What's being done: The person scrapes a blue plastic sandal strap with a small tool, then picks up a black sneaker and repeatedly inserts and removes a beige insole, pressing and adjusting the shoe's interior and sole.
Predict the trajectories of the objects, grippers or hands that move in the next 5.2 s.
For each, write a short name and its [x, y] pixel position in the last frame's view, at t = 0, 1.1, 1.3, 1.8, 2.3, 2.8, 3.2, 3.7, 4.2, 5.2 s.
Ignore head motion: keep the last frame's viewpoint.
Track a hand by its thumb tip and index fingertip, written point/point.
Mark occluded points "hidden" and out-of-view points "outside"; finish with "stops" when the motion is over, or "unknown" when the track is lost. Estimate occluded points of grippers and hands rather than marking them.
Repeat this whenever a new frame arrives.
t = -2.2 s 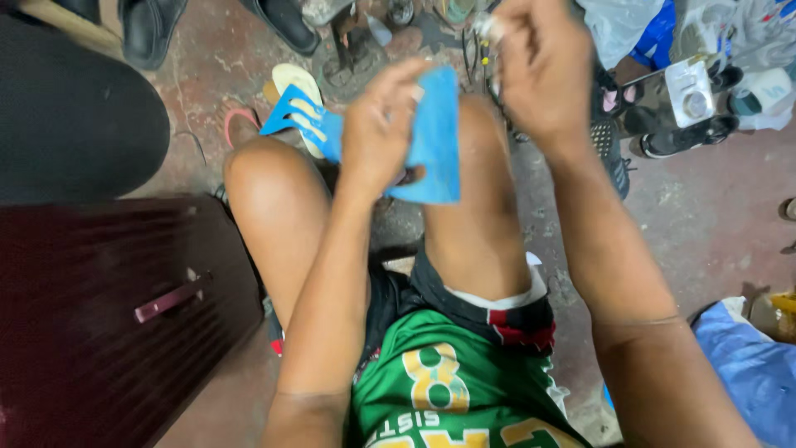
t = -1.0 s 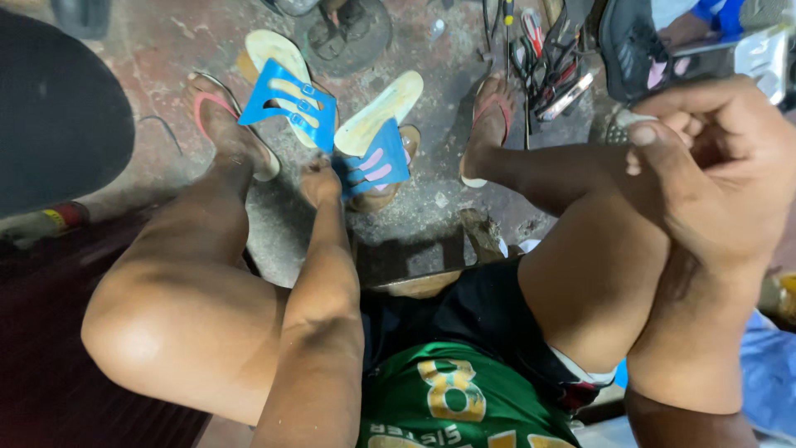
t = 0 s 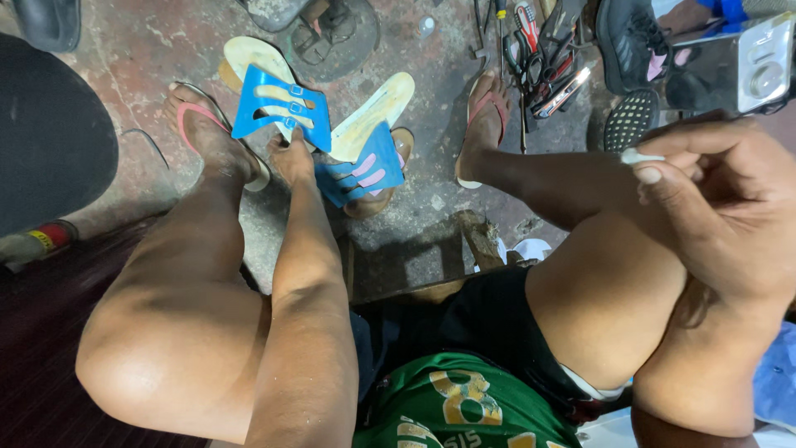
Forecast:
blue sandal strap with buckles: [282, 108] [281, 130] [303, 143] [348, 198] [402, 265] [412, 270] [435, 280] [466, 291] [537, 351] [492, 381]
small white wad tool: [638, 157] [640, 167] [625, 189] [585, 219] [479, 353] [468, 403] [515, 379] [576, 311] [585, 268] [479, 376]
left hand: [299, 108]/[273, 123] [268, 132]/[298, 155] [274, 146]/[294, 153] [345, 221]/[349, 212] [419, 276]/[421, 275] [419, 286]/[417, 298] [453, 318]/[442, 306] [468, 332]/[465, 298] [541, 429]/[547, 402] [489, 337]/[503, 304]
right hand: [642, 164]/[658, 156] [642, 177]/[652, 167] [623, 195]/[637, 189] [584, 226]/[591, 212] [485, 357]/[490, 352] [480, 401]/[478, 399] [522, 371]/[539, 371] [586, 309]/[596, 296] [596, 276]/[596, 257] [500, 370]/[496, 383]

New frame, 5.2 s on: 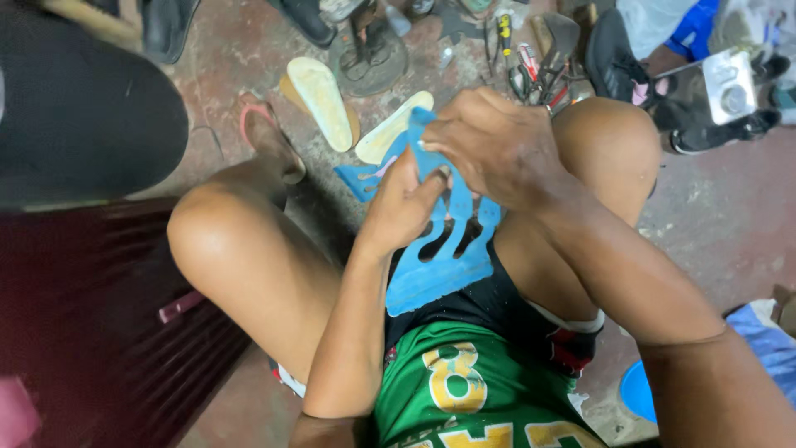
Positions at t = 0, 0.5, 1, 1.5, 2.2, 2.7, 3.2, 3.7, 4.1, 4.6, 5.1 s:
blue sandal strap with buckles: [445, 224] [432, 208] [420, 181] [434, 204] [427, 218] [367, 172] [305, 103] [348, 93] [367, 43] [387, 48] [357, 46]
small white wad tool: [423, 144] [436, 152] [454, 134] [428, 150] [404, 120] [398, 137] [457, 105] [431, 105] [462, 75] [437, 74] [382, 143]
left hand: [441, 169]/[452, 139] [412, 159]/[419, 112] [400, 148]/[420, 111] [438, 159]/[456, 143] [434, 175]/[442, 175] [362, 137]/[375, 114] [289, 69]/[292, 69] [308, 71]/[315, 57] [388, 81]/[390, 21] [377, 52]/[429, 10] [348, 52]/outside
right hand: [439, 150]/[432, 140] [447, 157]/[444, 147] [462, 136]/[464, 127] [430, 147]/[430, 137] [416, 131]/[422, 120] [422, 158]/[410, 147] [467, 113]/[474, 108] [436, 109]/[432, 98] [460, 72]/[462, 64] [443, 76]/[431, 68] [410, 140]/[391, 137]

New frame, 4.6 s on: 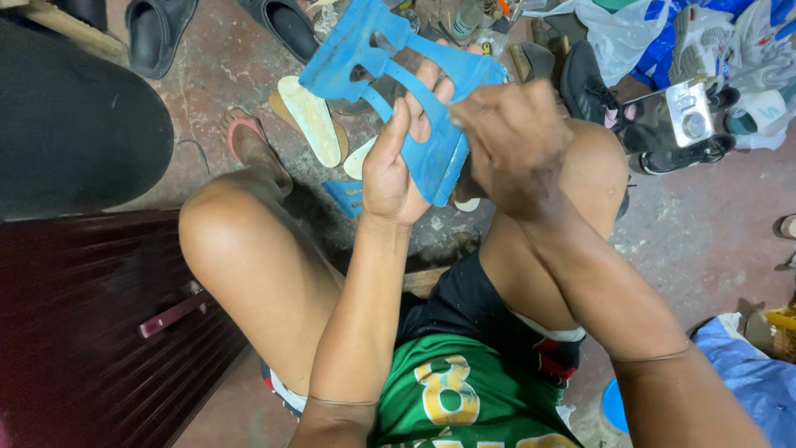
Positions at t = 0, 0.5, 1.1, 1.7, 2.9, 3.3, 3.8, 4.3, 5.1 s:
blue sandal strap with buckles: [404, 90] [375, 87] [370, 93] [394, 100] [455, 149] [477, 116] [443, 142] [436, 157] [405, 136]
small white wad tool: [453, 116] [397, 177] [402, 205] [469, 87] [519, 78] [546, 56] [462, 130] [433, 141] [477, 112]
left hand: [397, 95]/[442, 55] [369, 94]/[401, 39] [344, 90]/[369, 41] [417, 106]/[430, 52] [433, 125]/[471, 142] [466, 156]/[454, 97] [454, 148]/[452, 130] [454, 155]/[451, 141] [383, 124]/[379, 109]
right hand: [457, 117]/[448, 111] [423, 175]/[407, 173] [420, 202]/[412, 197] [479, 88]/[482, 78] [531, 81]/[536, 75] [548, 53]/[548, 51] [466, 133]/[464, 122] [443, 139]/[442, 127] [477, 115]/[483, 109]

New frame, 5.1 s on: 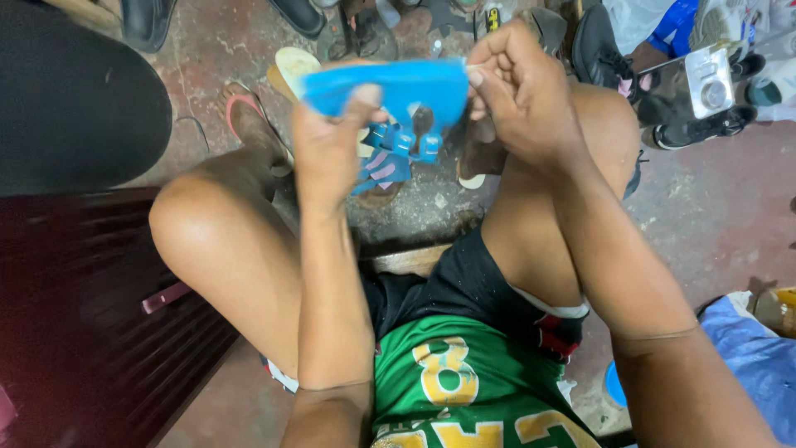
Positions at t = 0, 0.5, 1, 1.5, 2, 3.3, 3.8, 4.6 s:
blue sandal strap with slots: [382, 171] [382, 171] [382, 171] [378, 160] [422, 117] [382, 86] [372, 88] [429, 139]
blue sandal strap with buckles: [392, 100] [282, 80] [322, 115] stops
small white wad tool: [470, 71] [511, 65] [521, 66] [508, 80] [487, 89] [380, 121] [394, 154] [419, 29]
left hand: [366, 86]/[363, 71] [247, 67]/[259, 68] [332, 162]/[331, 175] [341, 157]/[340, 166] [397, 111]/[405, 101] [331, 80]/[378, 40] [320, 75]/[357, 30] [375, 99]/[416, 59]
right hand: [470, 75]/[477, 68] [511, 68]/[519, 62] [532, 67]/[528, 55] [523, 88]/[512, 64] [490, 92]/[491, 79] [398, 131]/[385, 118] [406, 155]/[403, 141] [430, 38]/[436, 28]

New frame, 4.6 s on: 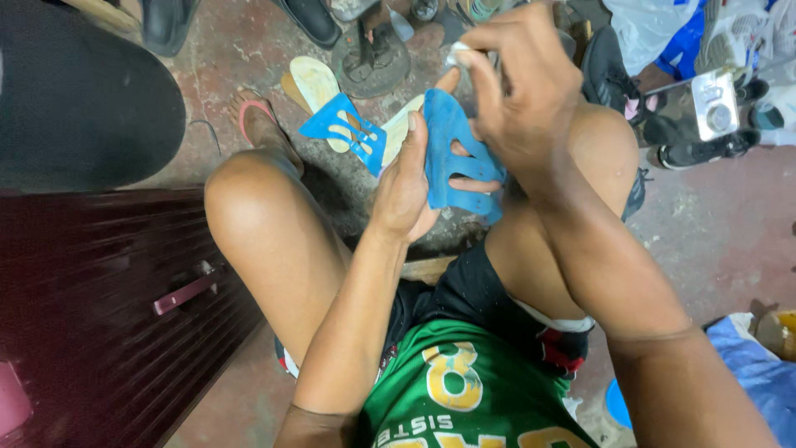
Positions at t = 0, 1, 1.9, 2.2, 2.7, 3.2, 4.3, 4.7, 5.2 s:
blue sandal strap with slots: [458, 156] [453, 152] [439, 136] [450, 142] [431, 147] [410, 142] [413, 140] [476, 137] [457, 166]
small white wad tool: [458, 52] [440, 96] [443, 121] [454, 104] [435, 127] [409, 162] [475, 112] [487, 114] [461, 128]
left hand: [409, 116]/[447, 79] [413, 103]/[447, 71] [411, 112]/[426, 101] [434, 116]/[447, 106] [416, 116]/[429, 104] [387, 108]/[400, 99] [303, 111]/[321, 100] [323, 89]/[295, 61] [436, 123]/[457, 119]
right hand: [467, 62]/[475, 53] [450, 100]/[450, 89] [446, 117]/[451, 108] [463, 101]/[473, 95] [440, 126]/[443, 117] [417, 168]/[415, 155] [477, 110]/[485, 99] [494, 107]/[502, 107] [460, 125]/[468, 115]

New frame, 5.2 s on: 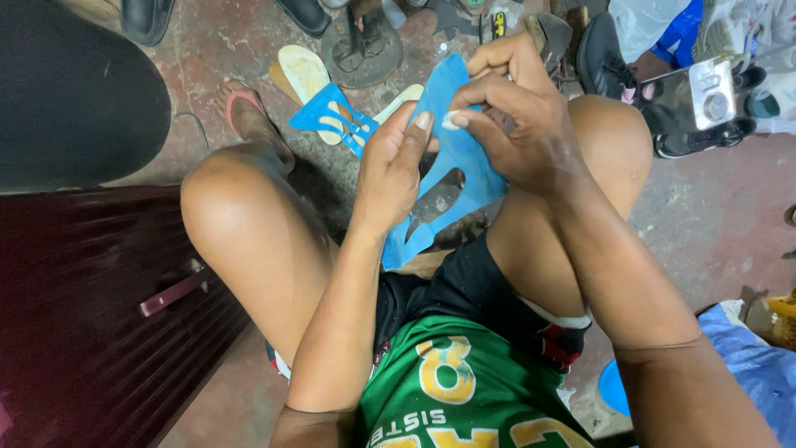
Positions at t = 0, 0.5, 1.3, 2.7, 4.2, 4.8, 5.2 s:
blue sandal strap with slots: [448, 159] [429, 153] [369, 134] [452, 176] [459, 137] [464, 124] [438, 122]
small white wad tool: [451, 119] [449, 133] [465, 164] [441, 113] [501, 77] [475, 94] [452, 101]
left hand: [426, 115]/[447, 111] [424, 116]/[428, 111] [355, 92]/[356, 91] [435, 131]/[440, 89] [360, 114]/[445, 87] [455, 150]/[461, 123] [439, 141]/[441, 107]
right hand: [450, 117]/[459, 106] [452, 130]/[454, 117] [469, 169]/[473, 157] [451, 112]/[460, 103] [507, 69]/[515, 70] [476, 92]/[482, 82] [451, 95]/[452, 84]

